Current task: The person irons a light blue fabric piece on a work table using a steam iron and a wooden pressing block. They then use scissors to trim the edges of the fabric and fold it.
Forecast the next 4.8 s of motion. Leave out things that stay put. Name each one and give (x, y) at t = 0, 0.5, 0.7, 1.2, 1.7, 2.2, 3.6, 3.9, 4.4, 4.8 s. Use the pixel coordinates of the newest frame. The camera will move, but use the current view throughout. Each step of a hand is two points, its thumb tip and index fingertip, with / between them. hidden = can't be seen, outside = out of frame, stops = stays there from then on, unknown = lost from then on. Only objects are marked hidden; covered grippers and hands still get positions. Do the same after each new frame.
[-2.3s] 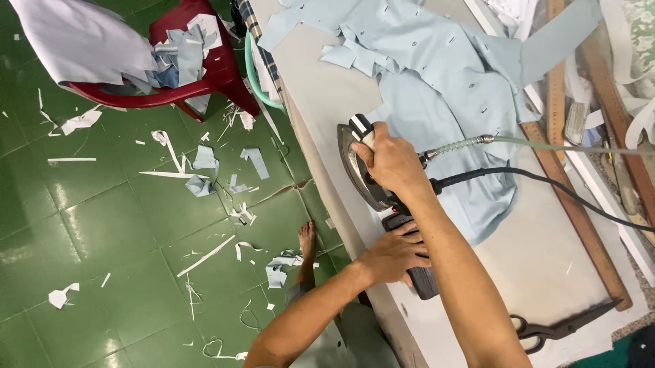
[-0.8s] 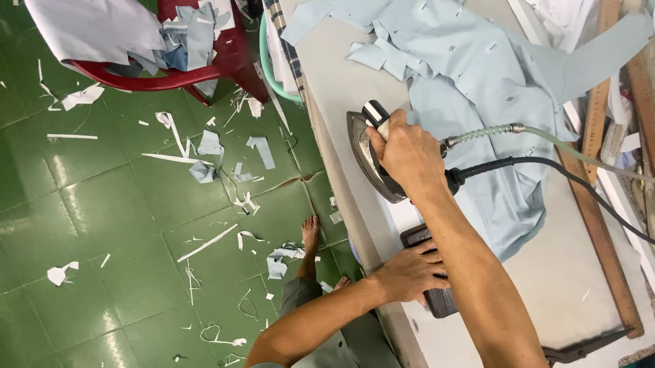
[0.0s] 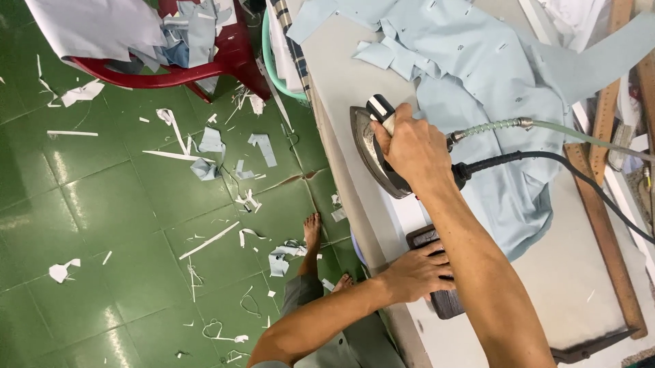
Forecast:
steam iron: (384, 153) (385, 153) (383, 144) (386, 120) (511, 212) (467, 272) (444, 263) (448, 292) outside outside
dark wooden pressing block: (437, 273) (425, 249) (421, 250) (401, 223) (392, 169) (394, 170) (378, 148) (395, 171) (426, 263) (459, 313)
left hand: (429, 298)/(462, 286) (425, 277)/(448, 259) (426, 276)/(433, 262) (424, 265)/(419, 260) (388, 191)/(417, 174) (391, 192)/(418, 173) (369, 170)/(404, 157) (385, 192)/(421, 182) (412, 285)/(448, 278) (449, 338)/(479, 328)
right hand: (375, 123)/(406, 119) (373, 126)/(399, 130) (370, 119)/(393, 123) (367, 97)/(391, 94) (496, 203)/(534, 193) (451, 268)/(471, 257) (436, 249)/(450, 255) (443, 276)/(455, 285) outside outside

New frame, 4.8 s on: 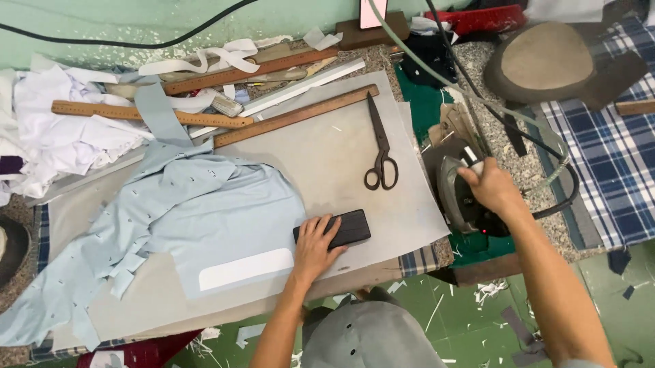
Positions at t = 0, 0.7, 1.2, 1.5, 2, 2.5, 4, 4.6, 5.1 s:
steam iron: (469, 194) (470, 173) stops
dark wooden pressing block: (334, 231) (332, 184) (333, 176) stops
large black tailor's scissors: (381, 148) (381, 148) (390, 146) (379, 161) (372, 155) (313, 121) (316, 115) stops
light blue patterned fabric: (179, 215) (179, 215) (179, 215) (179, 215) (179, 215) (179, 215) (71, 328) (169, 269) (186, 254)
left hand: (346, 248)/(340, 221) (350, 189)/(320, 179) (299, 268)/(277, 255) (254, 281)/(227, 272) (210, 279)/(186, 269) (219, 251)/(196, 238) outside (189, 198)/(180, 181) (200, 281)/(185, 257)
right hand: (454, 171)/(480, 174) (398, 178)/(398, 161) (390, 166)/(404, 154) (380, 193)/(381, 185) (370, 183)/(385, 181) (333, 139)/(327, 120) (150, 322)/(152, 318) (277, 269)/(283, 250) (238, 259)/(232, 232)

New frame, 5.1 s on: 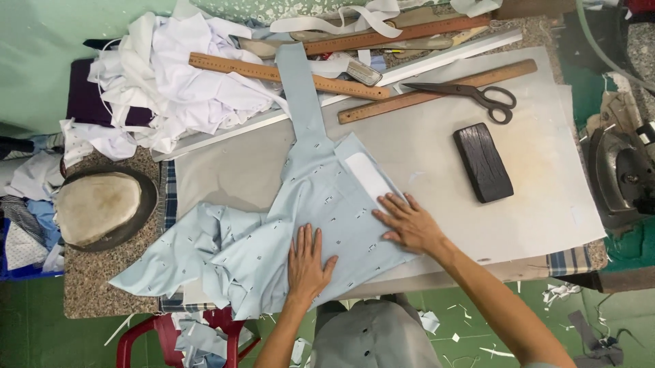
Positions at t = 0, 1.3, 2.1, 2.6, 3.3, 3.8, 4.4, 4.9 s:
steam iron: (622, 179) (622, 179) (622, 179) (628, 170) (561, 218) (510, 219) stops
dark wooden pressing block: (483, 163) (483, 163) (483, 163) (487, 150) (492, 144) stops
light blue patterned fabric: (297, 225) (305, 229) (312, 237) (308, 234) stops
left hand: (337, 256)/(319, 230) (338, 288)/(334, 289) (401, 221)/(380, 193) (547, 205)/(513, 171) (389, 230)/(380, 205) (401, 214)/(382, 181) (442, 259)/(426, 229) (393, 217)/(374, 194)
right hand: (379, 238)/(371, 210) (434, 213)/(438, 213) (486, 226)/(485, 210) (644, 153)/outside (564, 205)/(585, 198) (510, 211)/(524, 199) (508, 211)/(522, 198) (508, 207)/(517, 192)

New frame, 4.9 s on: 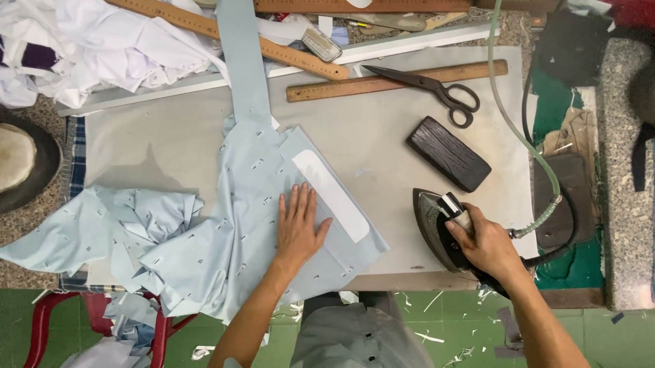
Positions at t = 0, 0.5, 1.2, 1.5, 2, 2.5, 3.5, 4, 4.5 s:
steam iron: (452, 233) (362, 210) (316, 153) (326, 165) (380, 218) (394, 224) (392, 225) (454, 252) (577, 208)
dark wooden pressing block: (448, 153) (448, 153) (448, 153) (448, 153) (448, 153) (450, 155) (308, 173) (359, 215) (467, 183)
left hand: (331, 219)/(315, 191) (322, 209)/(304, 180) (317, 205)/(300, 178) (317, 206)/(301, 179) (314, 199)/(300, 174) (414, 163)/(438, 143) (283, 184)/(317, 158) (334, 219)/(364, 199) (457, 205)/(459, 178)
right hand: (449, 226)/(461, 210) (351, 205)/(367, 185) (296, 132)/(323, 132) (305, 143)/(329, 146) (365, 210)/(384, 208) (373, 218)/(389, 215) (370, 217)/(390, 217) (439, 257)/(452, 247) (585, 183)/(606, 189)

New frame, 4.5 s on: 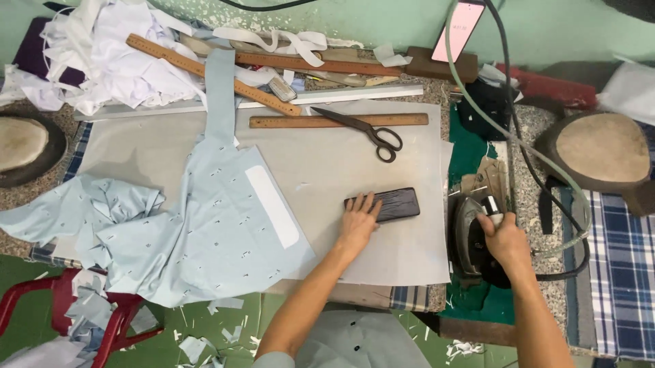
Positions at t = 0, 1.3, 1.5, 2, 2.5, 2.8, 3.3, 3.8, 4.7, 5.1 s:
steam iron: (483, 240) (465, 233) stops
large black tailor's scissors: (363, 127) (373, 226) (379, 248) (348, 326) (303, 304) (302, 304) (284, 276) (265, 247) (241, 206) (231, 202)
left hand: (377, 225)/(380, 202) (320, 286)/(306, 258) (327, 284)/(311, 256) (270, 282)/(251, 262) (265, 283)/(252, 260) (263, 281)/(250, 259) (254, 256)/(238, 235) stops
right hand: (479, 214)/(503, 223) (380, 260)/(390, 241) (389, 284)/(389, 268) (358, 356)/(363, 350) (310, 335)/(312, 334) (308, 337)/(319, 344) (289, 306)/(297, 316) (271, 272)/(279, 281) (251, 222)/(257, 243) (242, 210)/(255, 239)

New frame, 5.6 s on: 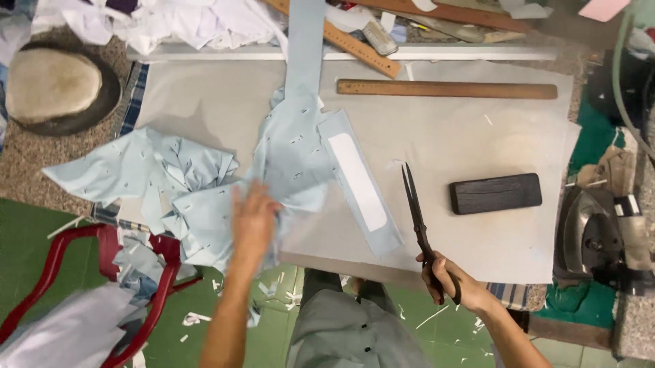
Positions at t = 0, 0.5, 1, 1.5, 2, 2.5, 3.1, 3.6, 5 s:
large black tailor's scissors: (421, 230) (336, 236) (274, 152) (284, 134) (293, 128) (297, 266) (334, 252) (406, 284) (399, 116)
light blue patterned fabric: (246, 184) (228, 177) (242, 171) (242, 171) (242, 171) (242, 171) (242, 171) (242, 171) (216, 163)
left hand: (265, 210)/(275, 208) (305, 126)/(313, 110) (299, 120)/(314, 113) (296, 119)/(312, 113) (296, 120)/(312, 113) (297, 134)/(313, 111) (300, 136)/(317, 129) (320, 143)/(330, 135) (226, 182)/(215, 174)
right hand: (438, 260)/(415, 264) (324, 263)/(314, 267) (257, 162)/(245, 163) (260, 134)/(253, 139) (272, 129)/(259, 137) (270, 275)/(261, 269) (313, 262)/(302, 252) (375, 288)/(371, 284) (392, 159)/(398, 138)

